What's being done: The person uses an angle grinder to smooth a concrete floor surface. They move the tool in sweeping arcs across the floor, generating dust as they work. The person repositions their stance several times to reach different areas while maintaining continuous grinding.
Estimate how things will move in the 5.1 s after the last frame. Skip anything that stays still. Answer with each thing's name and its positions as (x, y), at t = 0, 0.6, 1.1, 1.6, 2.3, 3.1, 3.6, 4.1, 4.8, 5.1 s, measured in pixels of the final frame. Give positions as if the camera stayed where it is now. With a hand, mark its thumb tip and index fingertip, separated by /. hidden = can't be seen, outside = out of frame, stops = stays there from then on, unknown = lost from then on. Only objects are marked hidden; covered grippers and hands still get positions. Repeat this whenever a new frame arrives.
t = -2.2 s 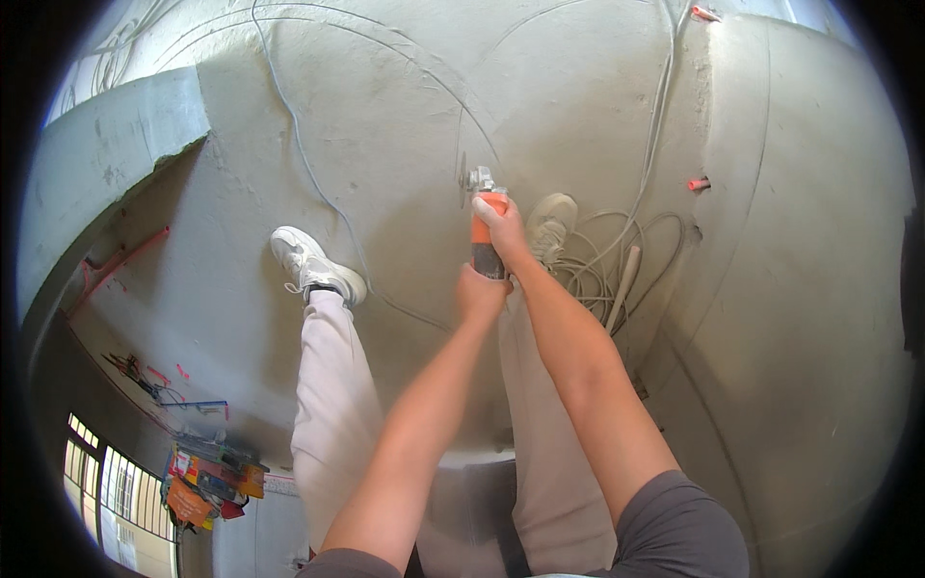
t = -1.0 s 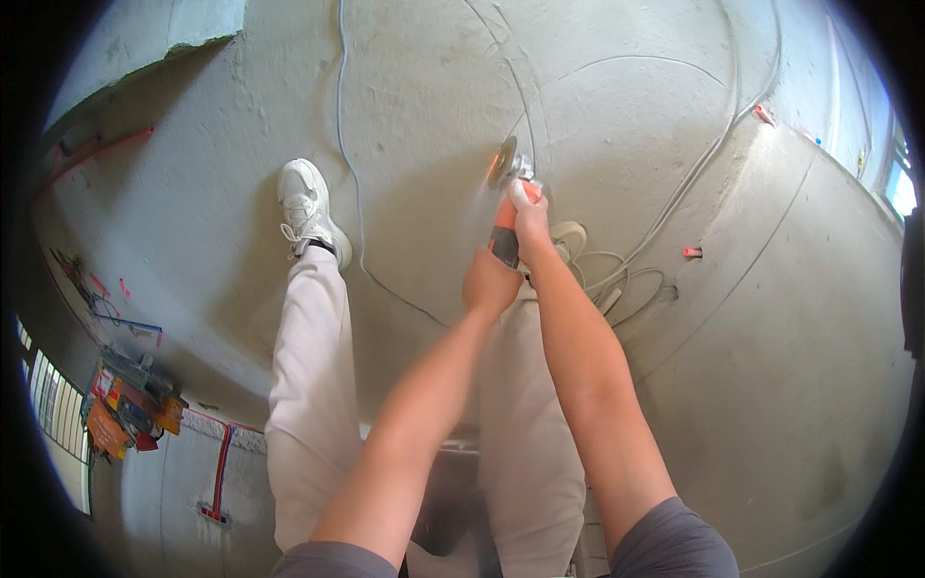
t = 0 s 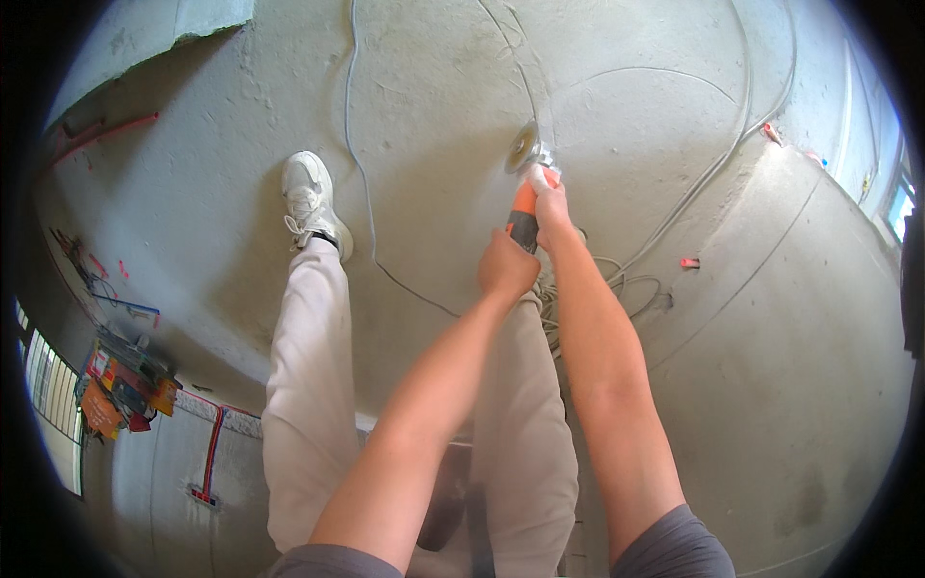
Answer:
orange and black angle grinder: (526, 199) (515, 213) (528, 195) (506, 223) (534, 179) (550, 158) (531, 182) (520, 195) (517, 211) (516, 192)
left hand: (523, 256)/(508, 242) (515, 269)/(496, 256) (527, 250)/(509, 239) (504, 281)/(486, 260) (527, 237)/(509, 225) (542, 215)/(523, 195) (523, 244)/(505, 225) (515, 252)/(502, 241) (516, 267)/(500, 254) (504, 256)/(498, 236)
right hand: (532, 166)/(529, 174) (521, 182)/(519, 184) (534, 163)/(538, 170) (509, 195)/(515, 201) (538, 150)/(541, 163) (562, 129)/(560, 138) (537, 155)/(542, 168) (528, 165)/(523, 170) (519, 179)/(514, 186) (521, 162)/(529, 173)

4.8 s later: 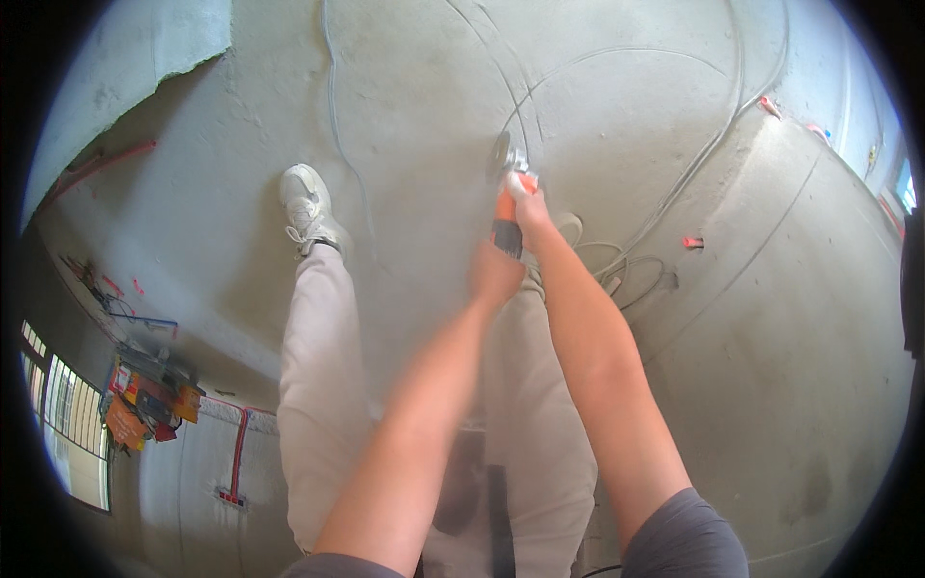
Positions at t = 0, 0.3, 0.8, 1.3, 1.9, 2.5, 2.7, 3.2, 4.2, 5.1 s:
orange and black angle grinder: (510, 205) (508, 186) (502, 175) (507, 145) (513, 125) (489, 178) (487, 187) (500, 164) (513, 124) (530, 114)
left hand: (512, 261)/(496, 249) (500, 250)/(493, 230) (502, 237)/(490, 234) (510, 203)/(476, 190) (501, 182)/(462, 166) (500, 237)/(458, 221) (501, 248)/(460, 234) (514, 221)/(477, 213) (506, 183)/(468, 159) (519, 179)/(487, 155)
right hand: (510, 172)/(507, 179) (509, 155)/(521, 165) (499, 145)/(516, 156) (513, 118)/(529, 140) (525, 100)/(538, 130) (489, 152)/(514, 168) (480, 167)/(510, 178) (499, 141)/(524, 160) (525, 99)/(533, 132) (543, 90)/(545, 126)

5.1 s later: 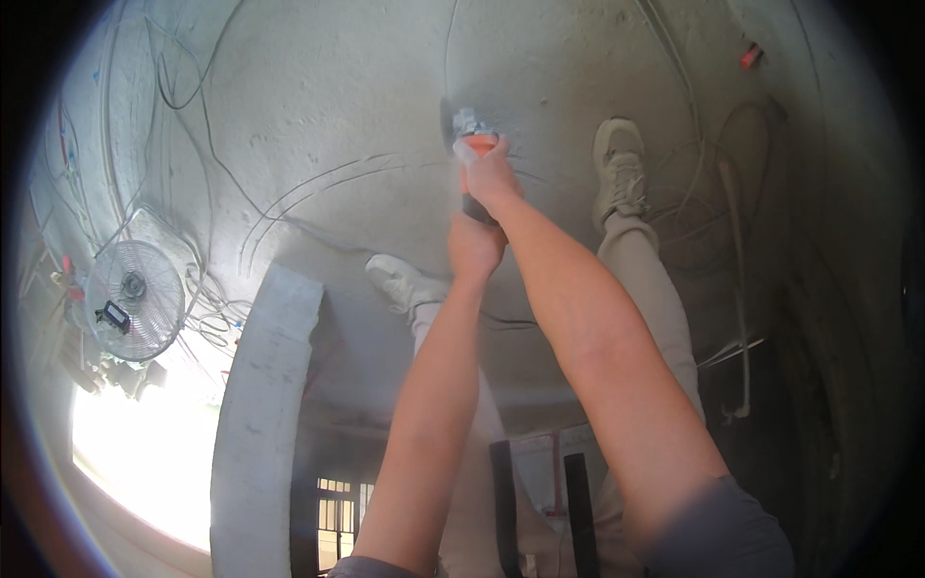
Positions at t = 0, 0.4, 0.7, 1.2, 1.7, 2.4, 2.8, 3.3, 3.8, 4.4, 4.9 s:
orange and black angle grinder: (476, 166) (474, 161) (468, 139) (467, 139) (473, 142) (490, 188) (478, 170) (487, 173) (474, 155) (466, 135) (455, 123)
left hand: (512, 219)/(483, 222) (509, 211)/(487, 219) (503, 197)/(482, 200) (500, 188)/(480, 211) (508, 196)/(489, 203) (519, 240)/(510, 237) (513, 218)/(500, 225) (519, 220)/(501, 215) (507, 202)/(487, 194) (494, 183)/(467, 172) (482, 172)/(461, 171)
right hand: (457, 147)/(507, 140) (456, 142)/(506, 132) (451, 123)/(493, 120) (451, 122)/(500, 117) (461, 141)/(497, 119) (472, 179)/(513, 160) (460, 152)/(506, 143) (476, 176)/(512, 144) (458, 138)/(504, 127) (449, 116)/(496, 110) (435, 108)/(463, 98)

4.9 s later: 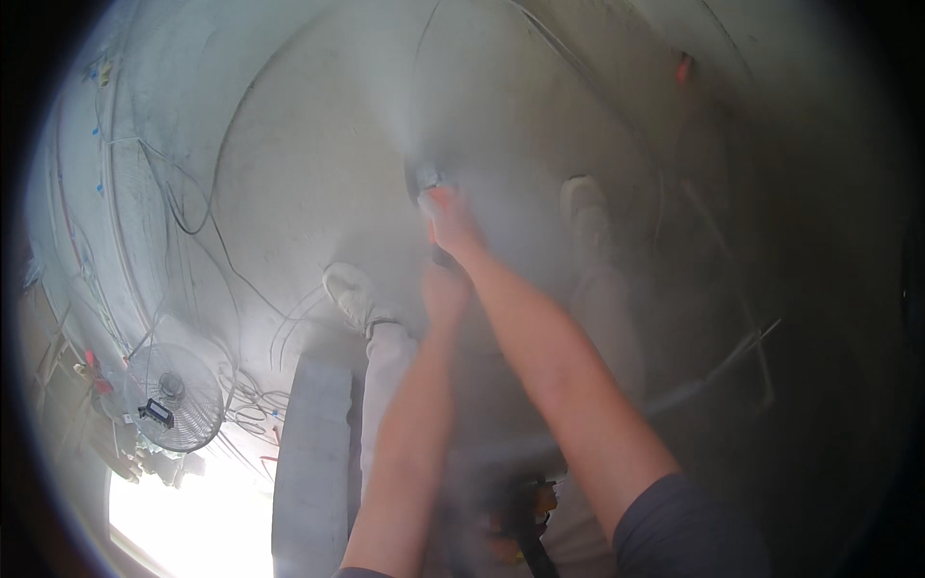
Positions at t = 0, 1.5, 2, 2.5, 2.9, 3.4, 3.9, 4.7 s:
orange and black angle grinder: (439, 215) (427, 185) (425, 185) (424, 183) (424, 182) (432, 219) (438, 234) (443, 234)
left hand: (471, 256)/(453, 256) (455, 236)/(437, 241) (451, 243)/(436, 249) (453, 230)/(435, 246) (451, 236)/(432, 244) (460, 267)/(435, 263) (468, 279)/(447, 268) (472, 278)/(459, 281)
right hand: (419, 205)/(442, 188) (414, 172)/(451, 159) (409, 168)/(455, 166) (409, 164)/(451, 165) (407, 163)/(454, 165) (427, 203)/(436, 190) (434, 226)/(437, 204) (432, 228)/(464, 211)

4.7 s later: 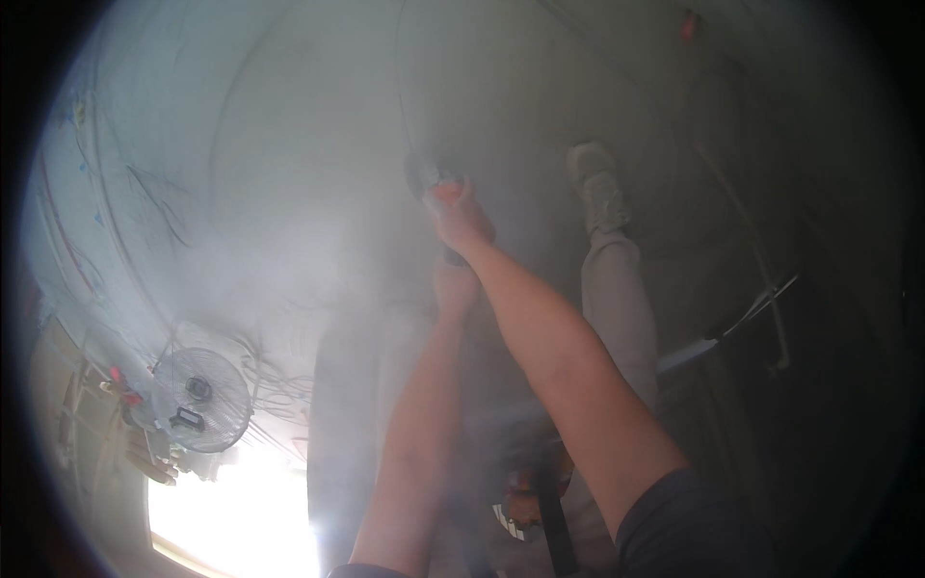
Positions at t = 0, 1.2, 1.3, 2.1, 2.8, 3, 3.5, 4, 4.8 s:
orange and black angle grinder: (448, 211) (432, 183) (430, 184) (415, 135) (415, 132) (419, 131) (417, 115) (412, 110) (405, 82)
left hand: (480, 253)/(468, 255) (460, 226)/(447, 234) (460, 227)/(447, 234) (447, 195)/(425, 199) (442, 191)/(427, 185) (446, 181)/(432, 189) (437, 166)/(420, 184) (440, 169)/(423, 169) (419, 141)/(407, 140)
right hand: (435, 206)/(467, 185) (411, 165)/(444, 148) (410, 166)/(442, 148) (399, 114)/(450, 106) (395, 120)/(413, 96) (405, 113)/(422, 112) (401, 94)/(450, 91) (401, 98)/(443, 83) (393, 57)/(442, 62)

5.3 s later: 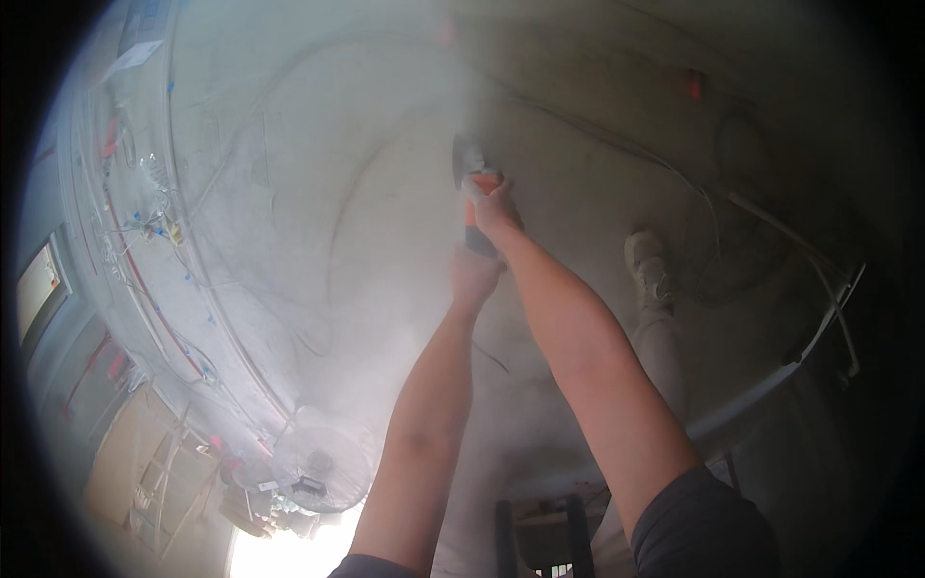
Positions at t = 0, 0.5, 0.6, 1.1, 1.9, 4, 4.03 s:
orange and black angle grinder: (480, 202) (477, 193) (478, 189) (477, 183) (491, 241) (478, 186) (479, 186)
left hand: (500, 257)/(488, 255) (498, 257)/(486, 254) (497, 253)/(484, 250) (496, 241)/(482, 245) (520, 291)/(509, 289) (498, 253)/(489, 252) (499, 252)/(489, 251)
right hand: (465, 182)/(493, 181) (461, 171)/(504, 168) (460, 168)/(505, 166) (461, 162)/(505, 160) (475, 231)/(499, 214) (462, 166)/(500, 162) (463, 166)/(503, 162)

